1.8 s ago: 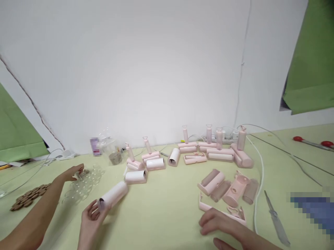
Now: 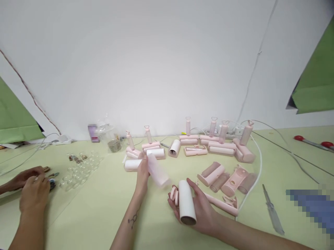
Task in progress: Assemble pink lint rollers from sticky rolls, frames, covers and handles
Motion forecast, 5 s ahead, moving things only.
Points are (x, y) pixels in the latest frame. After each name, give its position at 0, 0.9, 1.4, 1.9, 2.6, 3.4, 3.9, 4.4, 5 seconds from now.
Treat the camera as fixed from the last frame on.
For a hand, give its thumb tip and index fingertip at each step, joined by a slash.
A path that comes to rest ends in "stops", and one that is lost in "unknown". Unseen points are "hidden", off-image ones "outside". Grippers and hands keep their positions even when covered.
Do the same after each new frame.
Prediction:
white sticky roll: (187, 202) (188, 208) (190, 215) (193, 207) (184, 193) (200, 207) (181, 206) (180, 203) (179, 202)
translucent pink cover: (158, 172) (174, 175) stops
pink roller frame: (219, 203) (219, 203) (219, 203) (219, 203) (219, 203) (219, 203) (219, 203) (219, 203) (208, 199)
left hand: (148, 156)/(154, 160) (173, 179)/(177, 170) (179, 183)/(187, 182) (182, 189)/(182, 176) (179, 199)/(182, 186) (189, 209)/(172, 171) (186, 187)/(182, 181) (182, 185)/(183, 187) (179, 183)/(181, 186)
right hand: (185, 179)/(174, 187) (182, 180)/(171, 192) (181, 183)/(176, 203) (186, 176)/(174, 195) (204, 188)/(191, 183) (201, 243)/(194, 178) unknown

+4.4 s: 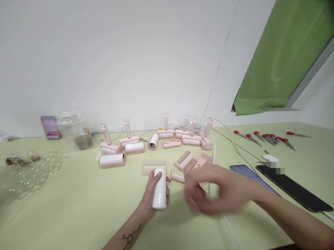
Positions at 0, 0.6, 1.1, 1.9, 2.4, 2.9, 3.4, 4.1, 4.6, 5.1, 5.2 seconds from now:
white sticky roll: (160, 188) (159, 187) (159, 186) (163, 192) (170, 188) (169, 196) (162, 173) (154, 172) (158, 175) stops
translucent pink cover: (153, 166) (153, 166) (153, 166) (153, 166) (153, 166) (153, 166) (153, 166) (158, 176) stops
pink roller frame: (178, 178) (181, 182) (184, 183) (174, 193) (179, 189) (180, 193) (167, 166) (154, 166) (157, 168) stops
pink roller handle: (190, 165) (190, 165) hidden hidden hidden hidden hidden hidden (189, 165) (163, 157) (162, 157)
left hand: (162, 172)/(162, 174) (159, 170)/(161, 173) (156, 168)/(157, 172) (173, 180)/(160, 168) (177, 198)/(175, 179) (174, 206)/(180, 189) (168, 178)/(164, 160) (152, 176)/(144, 157) (152, 177)/(152, 166) (152, 179)/(146, 162) (153, 179)/(147, 162)
right hand: (191, 192)/(187, 191) (183, 191)/(185, 187) (175, 170)/(174, 170) (169, 175)/(164, 162) (178, 193)/(178, 184) (182, 200)/(180, 190) (167, 172)/(164, 157) (145, 172)/(138, 168) (192, 169)/(190, 170) (171, 153)/(170, 149) (165, 154)/(164, 150)

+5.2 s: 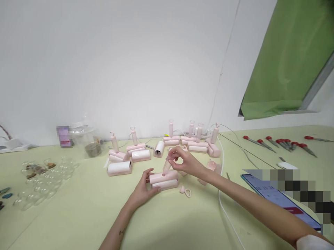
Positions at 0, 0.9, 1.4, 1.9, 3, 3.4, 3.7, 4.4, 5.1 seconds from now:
pink roller handle: (168, 165) (161, 168) (158, 166) (162, 167) (169, 168) (164, 169) (164, 168) stops
pink heart-loop handle cap: (185, 192) (185, 192) (185, 192) (185, 192) (188, 182) (170, 159) (164, 155) (163, 151) (164, 155)
left hand: (159, 187)/(153, 169) (160, 188)/(156, 174) (160, 189)/(156, 174) (160, 189)/(156, 175) (175, 158)/(170, 153) (167, 163)/(169, 165) (155, 156)/(169, 164) (156, 152)/(163, 161) (163, 154)/(165, 168)
right hand: (170, 162)/(169, 157) (164, 170)/(157, 170) (161, 168)/(156, 167) (161, 164)/(162, 163) (181, 184)/(183, 179) (170, 168)/(167, 161) (169, 162)/(161, 157) (160, 155)/(163, 156) (162, 166)/(146, 169)

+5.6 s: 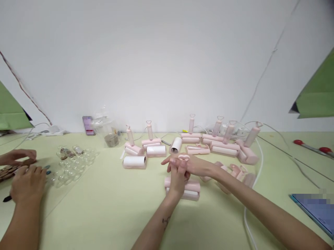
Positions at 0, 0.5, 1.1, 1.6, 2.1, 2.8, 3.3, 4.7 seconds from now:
white sticky roll: (186, 194) (150, 202) (136, 185) (133, 184) (131, 179) (136, 173) stops
translucent pink cover: (186, 197) (151, 206) (136, 189) (133, 187) (131, 182) (136, 176) stops
pink roller frame: (186, 185) (149, 190) (136, 175) (133, 174) (131, 170) (134, 166) stops
pink roller handle: (182, 172) (141, 176) (130, 166) (131, 164) (129, 158) (132, 157) stops
pink heart-loop handle cap: (184, 158) (136, 163) (125, 154) (127, 153) (125, 147) (129, 145) stops
white sticky roll: (135, 161) (135, 161) (135, 161) (131, 159) (142, 153) (206, 198) (216, 194) (224, 225)
translucent pink cover: (135, 166) (135, 166) (135, 166) (131, 164) (141, 158) (199, 198) (188, 172) (191, 185)
left hand: (182, 157)/(185, 171) (144, 160)/(146, 168) (128, 158)/(120, 155) (132, 181)/(120, 163) (129, 176)/(119, 163) (202, 173)/(189, 169) (185, 162)/(177, 154) (200, 192)/(203, 183)
right hand: (172, 162)/(163, 164) (256, 189)/(244, 177) (224, 180)/(217, 165) (134, 161)/(134, 157) (144, 157)/(144, 143) (203, 180)/(192, 184) (208, 176)/(199, 176) (202, 191)/(196, 205)

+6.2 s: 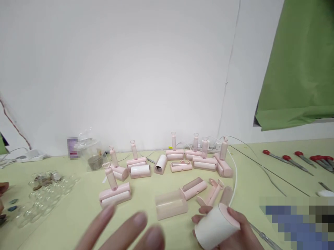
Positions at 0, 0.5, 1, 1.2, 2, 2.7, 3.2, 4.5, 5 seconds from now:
white sticky roll: (216, 226) (176, 213) (145, 196) (147, 196) (145, 196) (146, 196) (159, 202) (172, 236) outside
pink roller frame: (194, 190) (194, 190) (190, 186) (189, 179) (186, 167) (182, 174) (168, 199) (181, 233) outside
right hand: (226, 204)/(203, 208) (183, 223)/(171, 177) (187, 180)/(190, 183) (185, 174)/(189, 178) (184, 169)/(185, 165) (179, 175)/(177, 169) (163, 184)/(160, 187) (183, 246)/(178, 240) outside

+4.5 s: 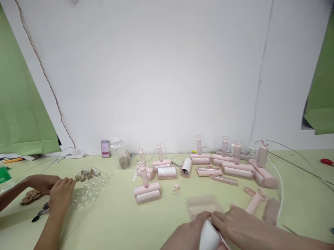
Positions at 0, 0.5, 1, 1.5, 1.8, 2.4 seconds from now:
white sticky roll: (210, 236) outside (204, 245) (222, 227) (216, 247) (214, 226)
translucent pink cover: (204, 206) (204, 206) (204, 206) (204, 206) (195, 199) (194, 206)
pink roller frame: (220, 235) outside (217, 245) (218, 212) (209, 233) (210, 211)
left hand: outside/(211, 220) outside/(220, 236) outside/(213, 228) (217, 245)/(189, 183) (206, 240)/(183, 185) (194, 218)/(189, 196)
right hand: (224, 247)/(217, 241) outside (225, 249)/(233, 245) (215, 198)/(213, 198) (210, 237)/(200, 225) (210, 215)/(208, 205)

